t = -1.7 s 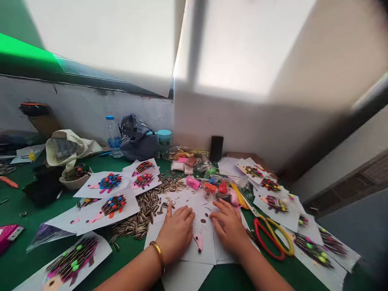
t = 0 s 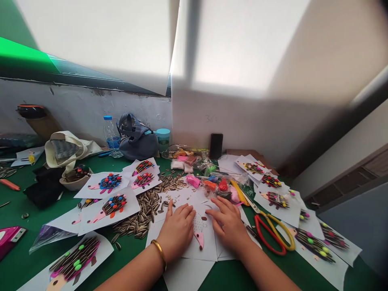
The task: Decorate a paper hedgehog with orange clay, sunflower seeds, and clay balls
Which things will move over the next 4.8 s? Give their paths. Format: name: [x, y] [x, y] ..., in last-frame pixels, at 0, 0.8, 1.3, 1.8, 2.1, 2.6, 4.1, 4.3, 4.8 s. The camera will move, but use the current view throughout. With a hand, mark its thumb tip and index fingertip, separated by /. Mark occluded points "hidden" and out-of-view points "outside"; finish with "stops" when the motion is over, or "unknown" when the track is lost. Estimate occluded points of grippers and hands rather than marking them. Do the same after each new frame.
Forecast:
right hand: [216, 217]/[206, 212] [211, 212]/[207, 211] [211, 224]/[207, 226] [212, 226]/[204, 226] [213, 227]/[204, 227] [216, 229]/[205, 225] [215, 232]/[204, 225] [214, 232]/[202, 229] [216, 231]/[204, 224]

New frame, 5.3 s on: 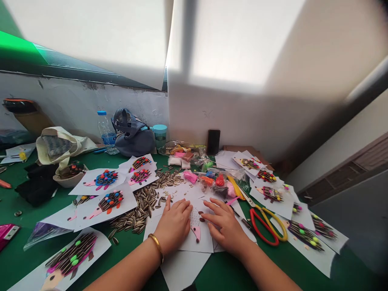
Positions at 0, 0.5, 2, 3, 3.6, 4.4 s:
left hand: [188, 218]/[195, 209] [188, 218]/[195, 209] [187, 218]/[195, 208] [187, 218]/[195, 209] [188, 218]/[196, 209] [167, 196]/[169, 199]
right hand: [212, 224]/[200, 217] [213, 223]/[202, 221] [208, 221]/[198, 215] [211, 223]/[201, 221] [212, 218]/[205, 202] [212, 216]/[206, 203]

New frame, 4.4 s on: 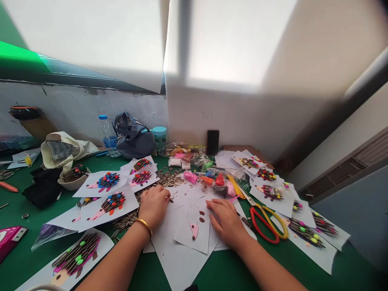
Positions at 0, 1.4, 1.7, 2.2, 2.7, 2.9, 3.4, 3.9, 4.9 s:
sunflower seed: hidden [203, 223] [211, 212] [206, 217] [205, 219] [204, 218] [204, 219] [205, 217] [205, 212]
left hand: [167, 197]/[170, 199] [202, 224]/[206, 226] [201, 239]/[202, 205] [200, 248]/[203, 205] stops
right hand: [212, 215]/[206, 203] [205, 224]/[201, 224] [214, 212]/[210, 211] [211, 217]/[207, 219] [210, 219]/[208, 220] [209, 219]/[207, 221] [209, 220]/[207, 222] [210, 219]/[208, 221] [209, 212]/[206, 214]

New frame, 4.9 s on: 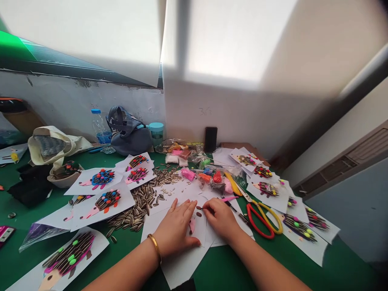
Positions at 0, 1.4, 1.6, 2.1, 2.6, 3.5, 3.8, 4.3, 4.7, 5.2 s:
paper hedgehog card with pink face: [195, 221] [190, 216] stops
left hand: [198, 246]/[199, 203] [189, 236]/[193, 197] [185, 228]/[191, 197] [194, 234]/[197, 202] [193, 236]/[202, 226] [194, 237]/[203, 227] [196, 237]/[203, 226] [196, 237]/[203, 226] [197, 237]/[203, 226] [201, 243]/[204, 223]
right hand: [206, 209]/[203, 211] [211, 208]/[209, 209] [213, 208]/[211, 210] [210, 207]/[207, 209] [206, 208]/[203, 211] [204, 207]/[202, 212] [204, 207]/[203, 212] [204, 208]/[202, 212] [207, 208]/[205, 210] [209, 208]/[207, 210]

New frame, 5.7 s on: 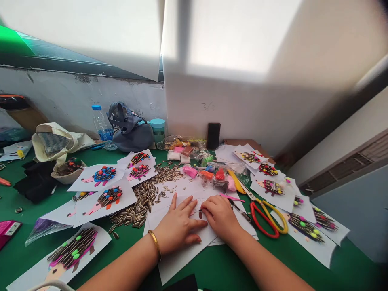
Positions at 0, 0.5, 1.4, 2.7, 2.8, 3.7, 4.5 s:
sunflower seed: [201, 210] [203, 207] [207, 202] [209, 203] stops
right hand: [205, 209]/[202, 212] [205, 210]/[203, 214] [212, 203]/[209, 204] [214, 204]/[209, 204] [214, 204]/[209, 204] [218, 164]/[217, 168] [205, 141]/[217, 141]

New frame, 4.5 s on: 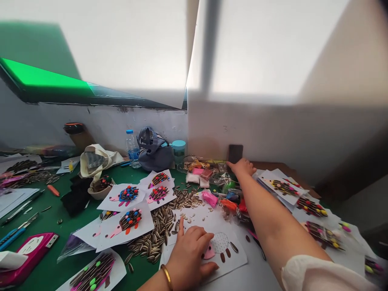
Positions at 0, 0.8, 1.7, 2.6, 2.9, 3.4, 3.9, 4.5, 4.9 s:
left hand: [219, 272]/[215, 239] [218, 272]/[216, 240] [209, 267]/[215, 240] [209, 268]/[216, 240] [210, 268]/[216, 241] [209, 265]/[215, 240] stops
right hand: [227, 162]/[240, 162] [228, 161]/[241, 160] [237, 165]/[244, 163] [228, 160]/[241, 160] [234, 160]/[244, 160] [239, 166]/[236, 157] [240, 170]/[239, 161] stops

